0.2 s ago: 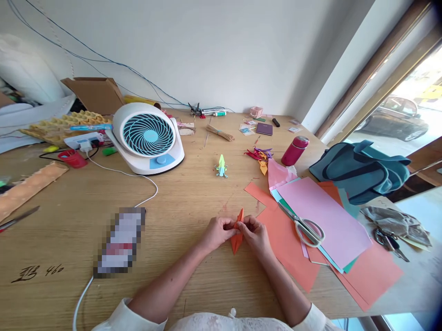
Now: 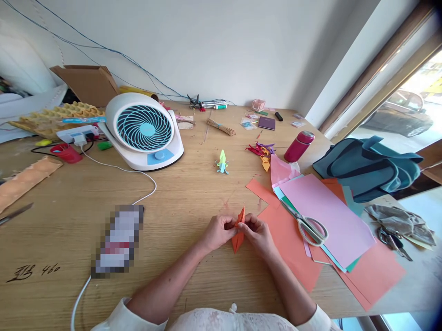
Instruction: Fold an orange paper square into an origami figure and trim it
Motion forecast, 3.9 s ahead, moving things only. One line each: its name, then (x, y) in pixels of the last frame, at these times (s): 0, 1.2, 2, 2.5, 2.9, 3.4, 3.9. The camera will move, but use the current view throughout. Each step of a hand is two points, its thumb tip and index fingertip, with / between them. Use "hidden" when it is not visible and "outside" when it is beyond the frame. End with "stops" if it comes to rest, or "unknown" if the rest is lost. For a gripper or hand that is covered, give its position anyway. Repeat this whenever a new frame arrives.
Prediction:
folded orange origami paper: (239, 231) (247, 222) (242, 226) (245, 237) (246, 247) stops
left hand: (247, 230)/(231, 234) (243, 228)/(241, 232) (243, 225)/(239, 224) (238, 239)/(240, 238) (240, 245)/(241, 248) (234, 258)/(243, 249) (232, 261)/(242, 249)
right hand: (239, 223)/(241, 227) (248, 216)/(251, 222) (242, 220)/(244, 225) (257, 231)/(260, 221) (252, 261)/(241, 255) (255, 266)/(241, 254) (258, 268)/(245, 251)

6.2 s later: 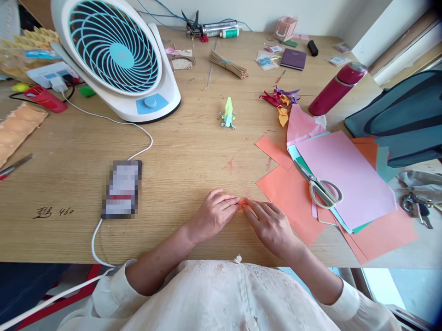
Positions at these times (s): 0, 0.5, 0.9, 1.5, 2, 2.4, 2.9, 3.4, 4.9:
folded orange origami paper: (242, 203) (239, 204) (236, 208) (234, 207) (234, 207) (235, 206) (234, 206) (232, 207) (227, 208)
left hand: (236, 210)/(241, 209) (234, 210)/(239, 210) (234, 212)/(237, 213) (230, 212)/(234, 212) (230, 211)/(231, 214) (232, 210)/(233, 212) (230, 207)/(231, 210) (228, 208)/(228, 210) (220, 208)/(218, 211)
right hand: (252, 214)/(244, 209) (250, 211)/(244, 210) (245, 217)/(236, 215) (245, 216)/(235, 215) (244, 215)/(235, 215) (244, 214)/(236, 215) (244, 214)/(236, 215) (237, 213)/(238, 216) (234, 212)/(236, 218)

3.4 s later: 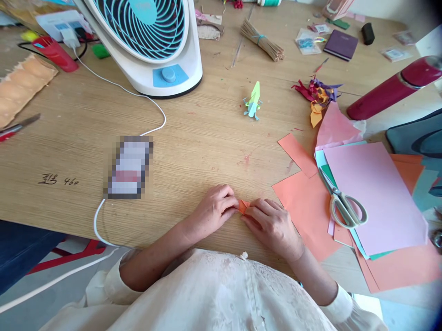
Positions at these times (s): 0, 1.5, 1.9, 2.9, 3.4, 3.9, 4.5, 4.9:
left hand: (238, 208)/(238, 210) (229, 206)/(226, 209) (227, 205)/(224, 210) (227, 206)/(227, 208) (226, 208)/(228, 210) (225, 205)/(226, 208) (222, 204)/(224, 207) (221, 203)/(227, 202)

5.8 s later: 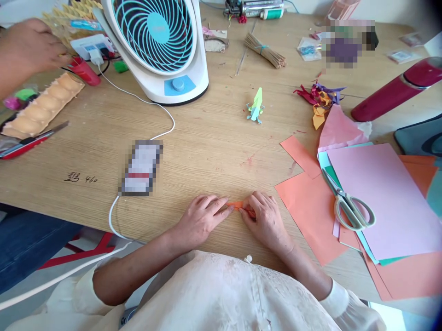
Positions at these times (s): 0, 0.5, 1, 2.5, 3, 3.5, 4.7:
left hand: (221, 216)/(233, 208) (225, 227)/(239, 215) (234, 230)/(242, 213) (232, 228)/(244, 216) (234, 230)/(242, 214) (234, 232)/(241, 214) (234, 209)/(245, 179)
right hand: (245, 208)/(247, 212) (248, 208)/(248, 212) (256, 210)/(252, 214) (255, 209)/(250, 214) (255, 212)/(246, 214) (258, 220)/(248, 219) (259, 221)/(247, 219)

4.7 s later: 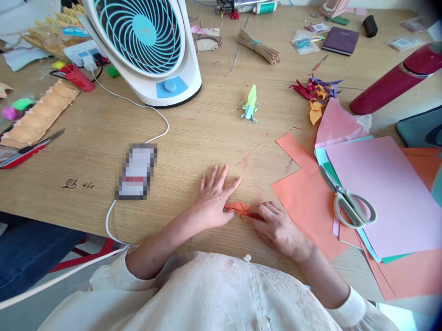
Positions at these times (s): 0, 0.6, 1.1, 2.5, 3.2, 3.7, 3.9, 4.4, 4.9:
folded orange origami paper: (240, 208) (239, 208) (239, 208) (248, 210) (276, 200) (272, 191) (253, 198) (245, 210) (243, 211)
left hand: (230, 210)/(240, 179) (219, 203)/(233, 177) (223, 199)/(230, 173) (235, 208)/(239, 204) (273, 205)/(270, 199) (269, 198)/(263, 196) (249, 195)/(247, 194) (237, 204)/(239, 206) (236, 212)/(235, 213)
right hand: (255, 222)/(243, 220) (256, 222)/(243, 220) (255, 223)/(243, 221) (252, 214)/(249, 207) (261, 209)/(272, 208) (255, 215)/(265, 193) (256, 212)/(262, 195) (257, 214)/(249, 208) (255, 218)/(247, 217)

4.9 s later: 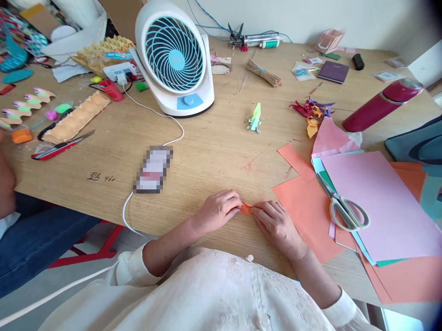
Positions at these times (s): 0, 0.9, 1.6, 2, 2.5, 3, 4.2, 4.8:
folded orange origami paper: (246, 209) (244, 211) (248, 211) (248, 211) (248, 210) (248, 209) (249, 211) (251, 221)
left hand: (240, 208)/(239, 211) (240, 213)/(243, 211) (240, 211)/(242, 213) (242, 212)/(242, 212) (243, 214)/(248, 214) (245, 212)/(249, 214) (247, 212)/(247, 214) (249, 222)/(250, 223)
right hand: (257, 215)/(250, 214) (251, 219)/(245, 218) (256, 219)/(254, 223) (256, 221)/(254, 223) (257, 221)/(249, 216) (259, 220)/(253, 218) (263, 229)/(257, 224) (264, 236)/(262, 233)

